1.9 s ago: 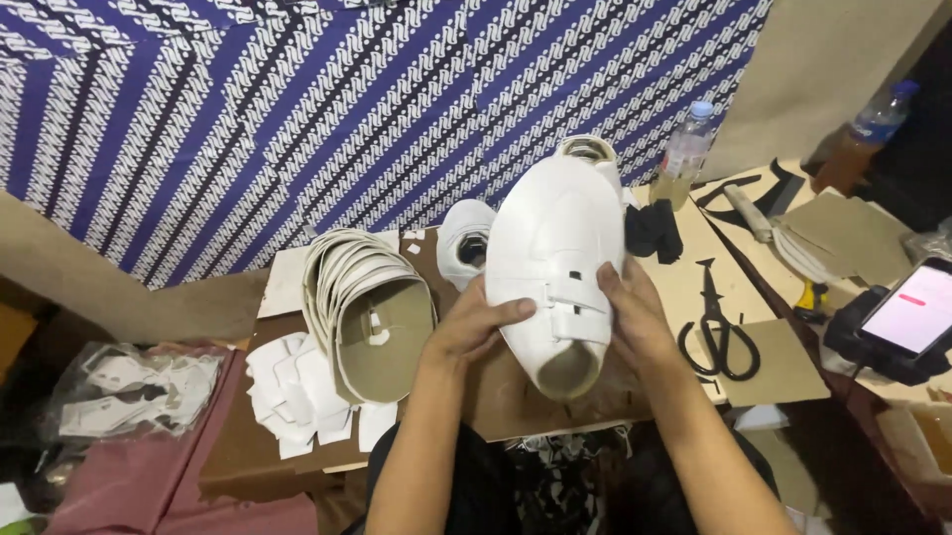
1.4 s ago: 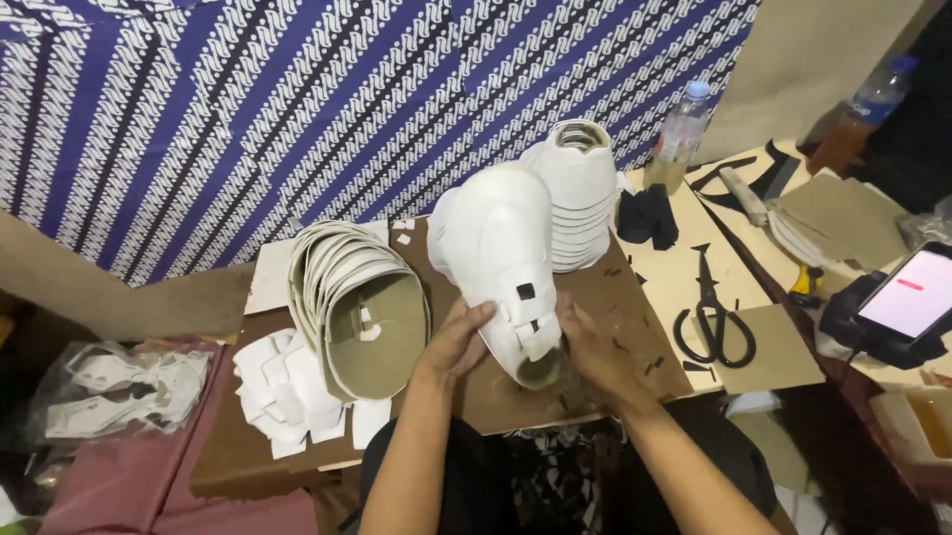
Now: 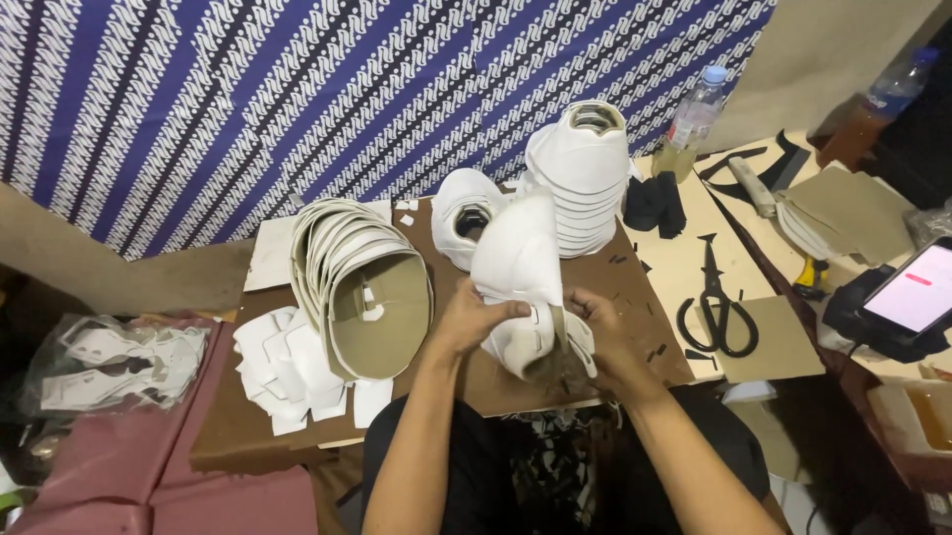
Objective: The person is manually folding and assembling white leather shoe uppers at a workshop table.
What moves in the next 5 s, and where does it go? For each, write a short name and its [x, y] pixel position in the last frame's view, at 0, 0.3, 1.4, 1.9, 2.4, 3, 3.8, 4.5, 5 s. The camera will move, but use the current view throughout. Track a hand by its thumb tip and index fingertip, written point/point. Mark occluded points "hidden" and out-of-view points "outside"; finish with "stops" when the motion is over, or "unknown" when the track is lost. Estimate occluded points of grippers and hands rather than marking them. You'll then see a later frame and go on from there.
white leather shoe upper: [524, 287] [514, 283] [505, 294] [518, 292] [502, 297] [508, 303] [527, 323] stops
left hand: [537, 320]/[527, 277] [530, 317]/[519, 273] [542, 338]/[528, 287] [556, 313]/[521, 251] [523, 305]/[494, 280] [522, 306]/[512, 295] [537, 324]/[540, 307] [540, 328]/[540, 296] [544, 336]/[540, 301]
right hand: [542, 304]/[534, 299] [546, 314]/[542, 313] [555, 311]/[561, 305] [570, 294]/[566, 289] [630, 261]/[614, 268] [613, 312]/[602, 294] [557, 327]/[558, 312] [556, 329]/[555, 313] [546, 329]/[547, 316]

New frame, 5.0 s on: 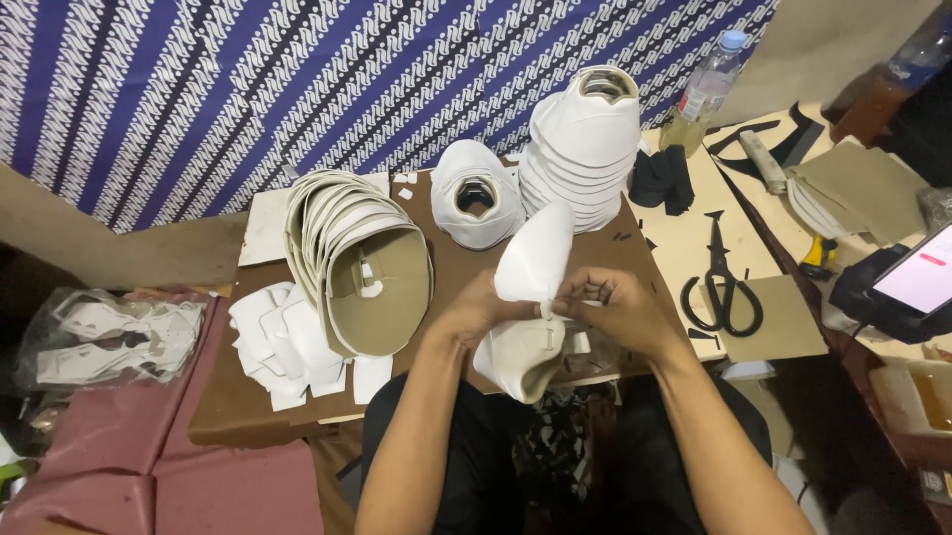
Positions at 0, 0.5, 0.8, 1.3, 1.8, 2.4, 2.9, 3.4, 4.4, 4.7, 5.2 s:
white leather shoe upper: [530, 300] [529, 289] [529, 299] [531, 262] [528, 256] [521, 257] [507, 245] [514, 290] [554, 303] stops
left hand: [548, 316]/[544, 279] [543, 300]/[537, 269] [546, 307]/[541, 275] [555, 281]/[527, 275] [558, 273]/[529, 285] [549, 271]/[522, 279] [533, 262]/[519, 270] [532, 238]/[543, 259] [554, 313]/[550, 268] [552, 334]/[552, 282] [569, 311]/[560, 268]
right hand: [550, 309]/[551, 295] [556, 306]/[555, 282] [552, 310]/[553, 296] [549, 293]/[564, 280] [554, 276]/[567, 285] [546, 293]/[555, 301] [537, 326]/[547, 264] [572, 289]/[553, 289] [590, 307]/[581, 301] stops

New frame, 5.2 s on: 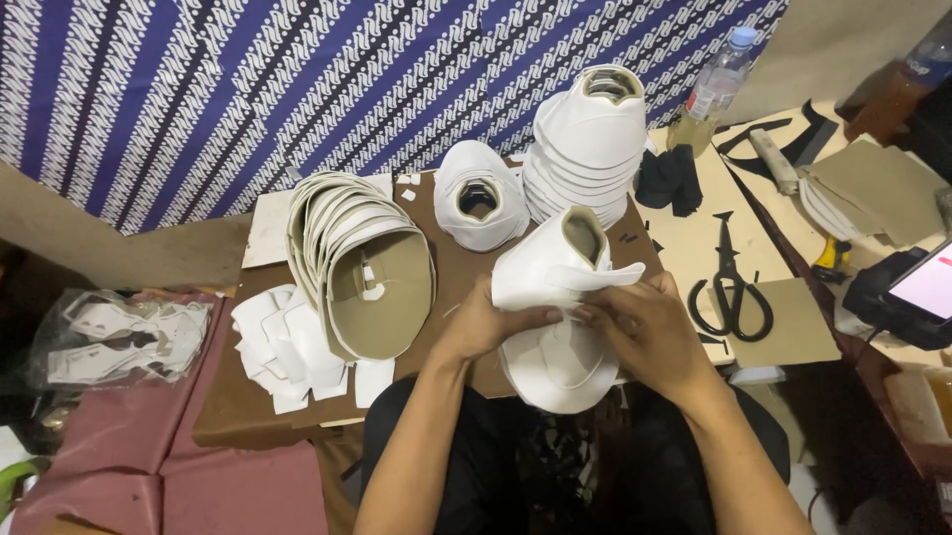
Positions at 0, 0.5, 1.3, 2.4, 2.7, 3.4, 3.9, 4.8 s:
white leather shoe upper: [556, 306] [552, 305] [550, 306] [556, 316] [568, 312] [547, 272] [533, 257] [549, 293]
left hand: [571, 316]/[563, 271] [551, 288]/[525, 255] [538, 302]/[548, 276] [514, 311]/[540, 279] [526, 314]/[562, 285] [544, 262]/[561, 254] [566, 272]/[556, 297] [537, 259]/[529, 246]
right hand: [591, 315]/[586, 309] [583, 304]/[577, 285] [564, 307]/[607, 284] [577, 310]/[603, 223] [595, 306]/[602, 227] [559, 283]/[585, 270] [568, 275]/[574, 285] [669, 236]/[631, 225]

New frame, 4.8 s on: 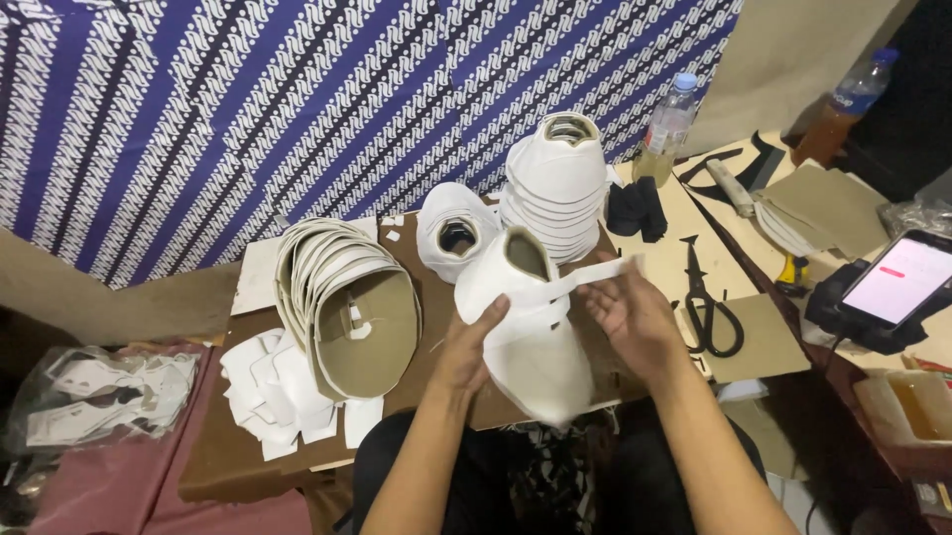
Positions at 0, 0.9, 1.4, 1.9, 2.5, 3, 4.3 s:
white leather shoe upper: [525, 320] [523, 318] [514, 313] [511, 313] [518, 311] [510, 302] [504, 324]
left hand: [509, 288]/[504, 277] [524, 343]/[530, 300] [538, 350]/[530, 288] [539, 349]/[524, 290] [543, 344]/[519, 291] [528, 327]/[511, 282] [523, 286]/[531, 280]
right hand: [632, 260]/[598, 252] [600, 324]/[581, 304] [561, 344]/[559, 331] [541, 341]/[545, 329] [544, 346]/[543, 326] [557, 325]/[559, 299] [624, 262]/[608, 277]

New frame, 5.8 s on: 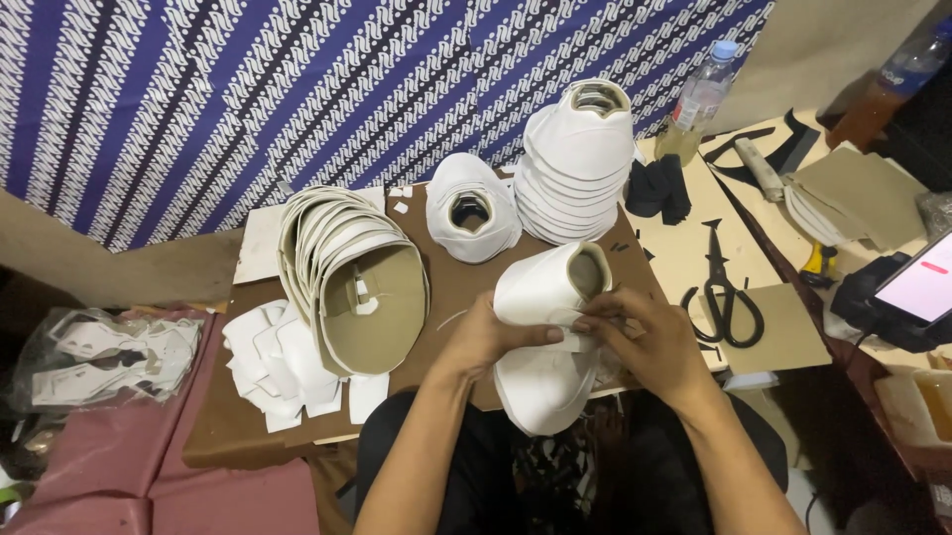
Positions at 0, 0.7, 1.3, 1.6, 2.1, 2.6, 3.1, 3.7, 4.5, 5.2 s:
white leather shoe upper: [547, 334] [549, 346] [546, 345] [547, 339] [550, 352] [557, 354] [544, 373] [509, 369] [517, 330] [565, 304]
left hand: [568, 338]/[559, 295] [567, 324]/[545, 296] [534, 324]/[539, 291] [531, 323]/[542, 294] [526, 346]/[542, 305] [554, 291]/[547, 278] [556, 308]/[548, 282] [560, 347]/[541, 326] [490, 270]/[477, 246] [540, 306]/[547, 274]
right hand: [583, 323]/[582, 312] [592, 324]/[587, 313] [597, 337]/[601, 331] [591, 333]/[594, 319] [589, 352]/[607, 245] [578, 305]/[580, 279] [590, 326]/[597, 318] [533, 352]/[568, 346] [627, 278]/[598, 269] [607, 267]/[582, 280]

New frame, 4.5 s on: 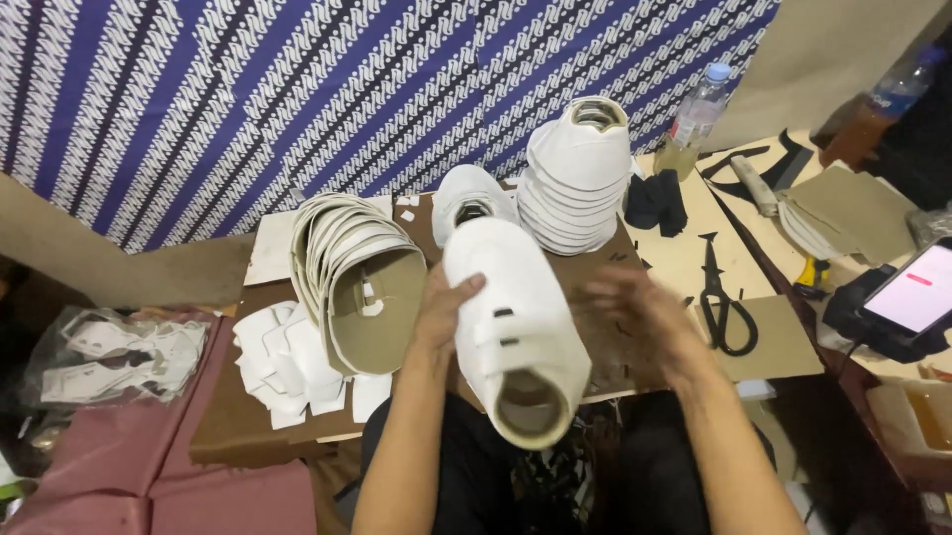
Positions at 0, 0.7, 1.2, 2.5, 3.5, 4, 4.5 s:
white leather shoe upper: [515, 330] [560, 305] [520, 285] [452, 216] [457, 206] stops
white leather shoe upper: [376, 306] [376, 306] [376, 306] [377, 299] [541, 280] [509, 266] [518, 296]
left hand: [490, 272]/[478, 250] [537, 307]/[544, 277] [497, 251]/[521, 255] [340, 265]/[355, 263] [470, 292]/[506, 261] [523, 316]/[516, 266] [537, 326]/[528, 289]
right hand: [620, 280]/[594, 273] [601, 270]/[578, 283] [531, 330]/[540, 303] [450, 231]/[461, 211] [591, 283]/[557, 267] [556, 286]/[550, 266] [535, 320]/[535, 309]

